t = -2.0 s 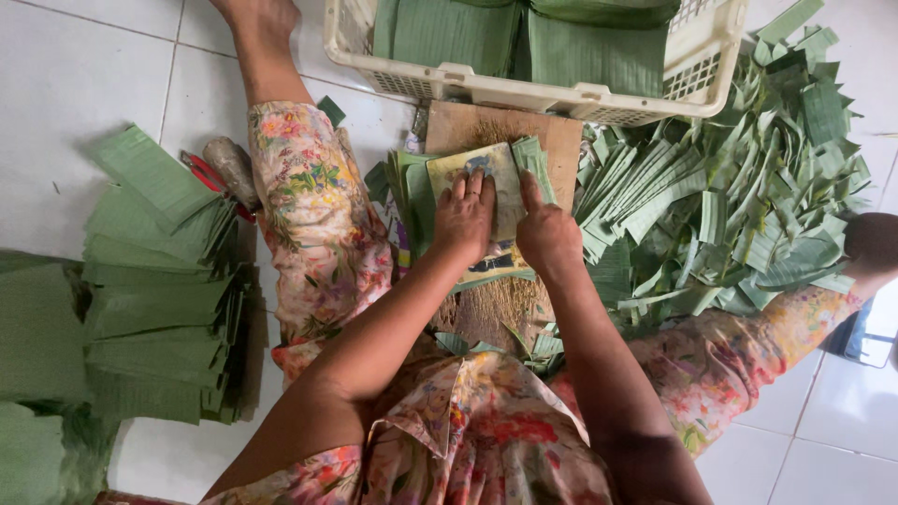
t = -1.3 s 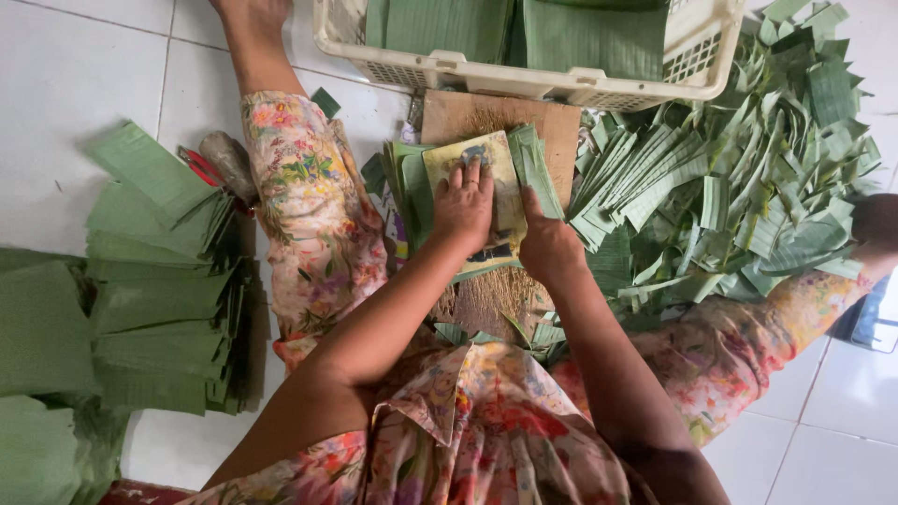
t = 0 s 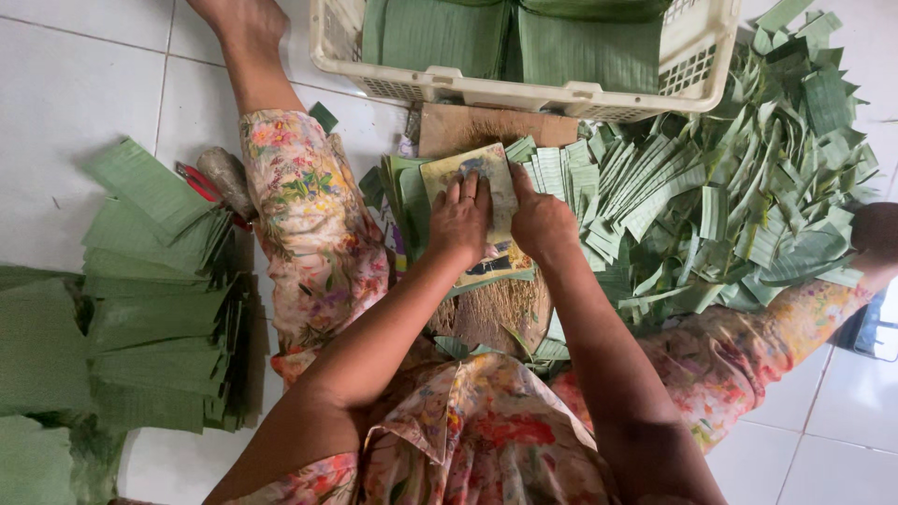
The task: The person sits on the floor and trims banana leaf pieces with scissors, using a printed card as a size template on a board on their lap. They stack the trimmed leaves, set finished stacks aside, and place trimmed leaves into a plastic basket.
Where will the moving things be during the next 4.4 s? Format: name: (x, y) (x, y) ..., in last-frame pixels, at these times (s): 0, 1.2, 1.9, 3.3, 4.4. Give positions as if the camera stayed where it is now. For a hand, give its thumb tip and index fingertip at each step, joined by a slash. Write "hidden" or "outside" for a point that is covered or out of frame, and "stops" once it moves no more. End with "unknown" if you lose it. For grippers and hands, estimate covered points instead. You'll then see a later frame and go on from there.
red and black handled knife: (516, 171) (542, 339) (542, 357) (542, 357) (534, 327)
bunch of banana leaf strips: (558, 180) (558, 180) (555, 188) (629, 225) (146, 293)
left hand: (492, 251)/(480, 176) (494, 235)/(483, 185) (499, 157)/(502, 140) (619, 159)/(613, 153) (97, 281)/(38, 321)
right hand: (528, 209)/(518, 163) (550, 363)/(555, 324) (545, 213)/(547, 190) (625, 209)/(622, 193) (544, 344)/(554, 311)

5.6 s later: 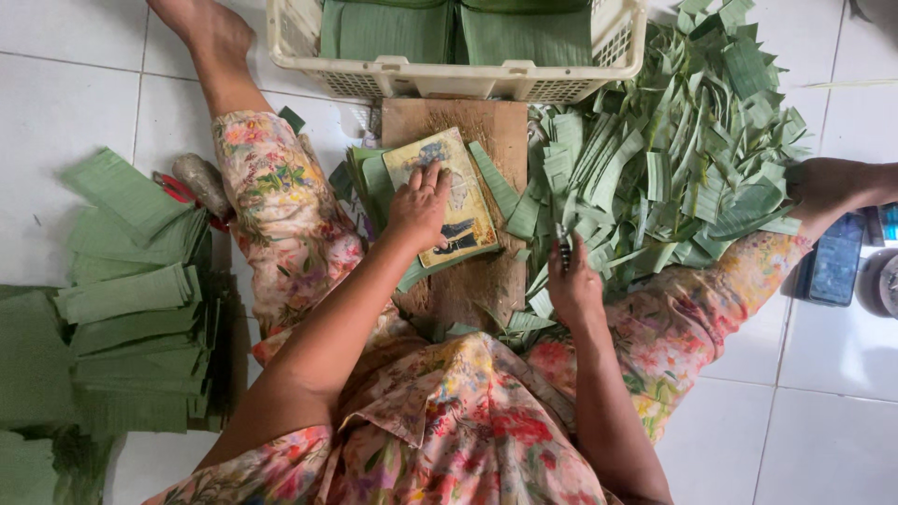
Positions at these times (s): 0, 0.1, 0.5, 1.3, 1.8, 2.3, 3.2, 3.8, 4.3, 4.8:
yellow printed card: (439, 198) (440, 198) (441, 199) (439, 201) (434, 205) (433, 205) (431, 206) (382, 234) (253, 206) (463, 181)
stack of banana leaf sheets: (417, 210) (416, 212) (417, 213) (411, 217) (410, 223) (408, 223) (408, 224) (388, 206) (250, 155) (503, 173)
red and black handled knife: (565, 245) (538, 240) (565, 235) (549, 262) (566, 258) (558, 251) (515, 262) (513, 253) (636, 239) (655, 232)
left hand: (443, 245)/(446, 170) (442, 246)/(446, 171) (444, 247)/(447, 172) (474, 189)/(480, 180) (446, 207)/(464, 198) (441, 215)/(465, 200) (439, 213)/(459, 198) (347, 237)/(340, 191) (212, 222)/(152, 181) (449, 178)/(422, 176)
right hand: (554, 257)/(571, 235) (531, 254)/(546, 228) (559, 250)/(572, 228) (551, 279)/(564, 257) (560, 279)/(573, 259) (552, 272)/(566, 251) (502, 272)/(506, 254) (498, 260)/(503, 243) (612, 252)/(629, 243) (630, 249)/(652, 239)

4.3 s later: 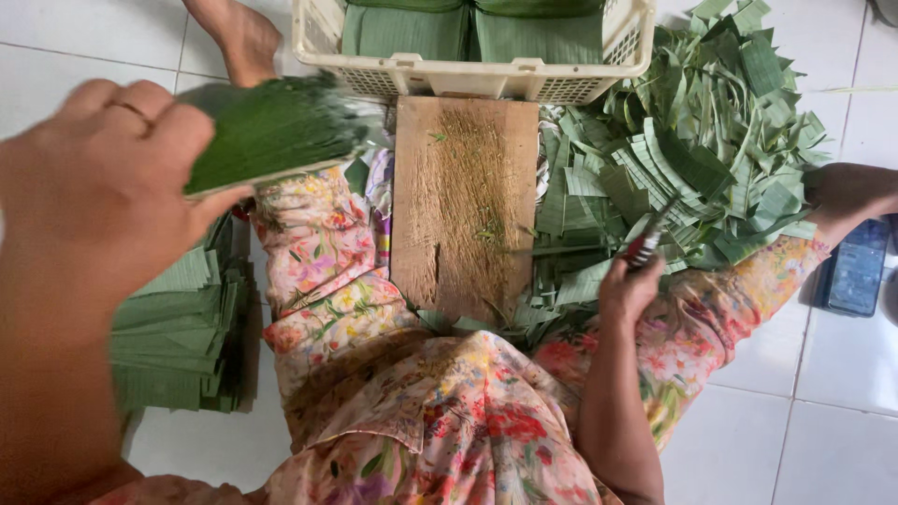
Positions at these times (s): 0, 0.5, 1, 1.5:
yellow printed card: (267, 178) (474, 180) (447, 201) (450, 201)
stack of banana leaf sheets: (267, 133) (513, 173) (478, 190) (478, 189)
red and black handled knife: (647, 241) (668, 236) (607, 234) (521, 232)
left hand: (230, 200)/(177, 156) (461, 177)/(435, 176) (440, 204)/(401, 191) (454, 220)/(446, 185)
right hand: (624, 256)/(641, 247) (642, 254)/(666, 243) (592, 253)/(606, 247) (516, 246)/(532, 230)

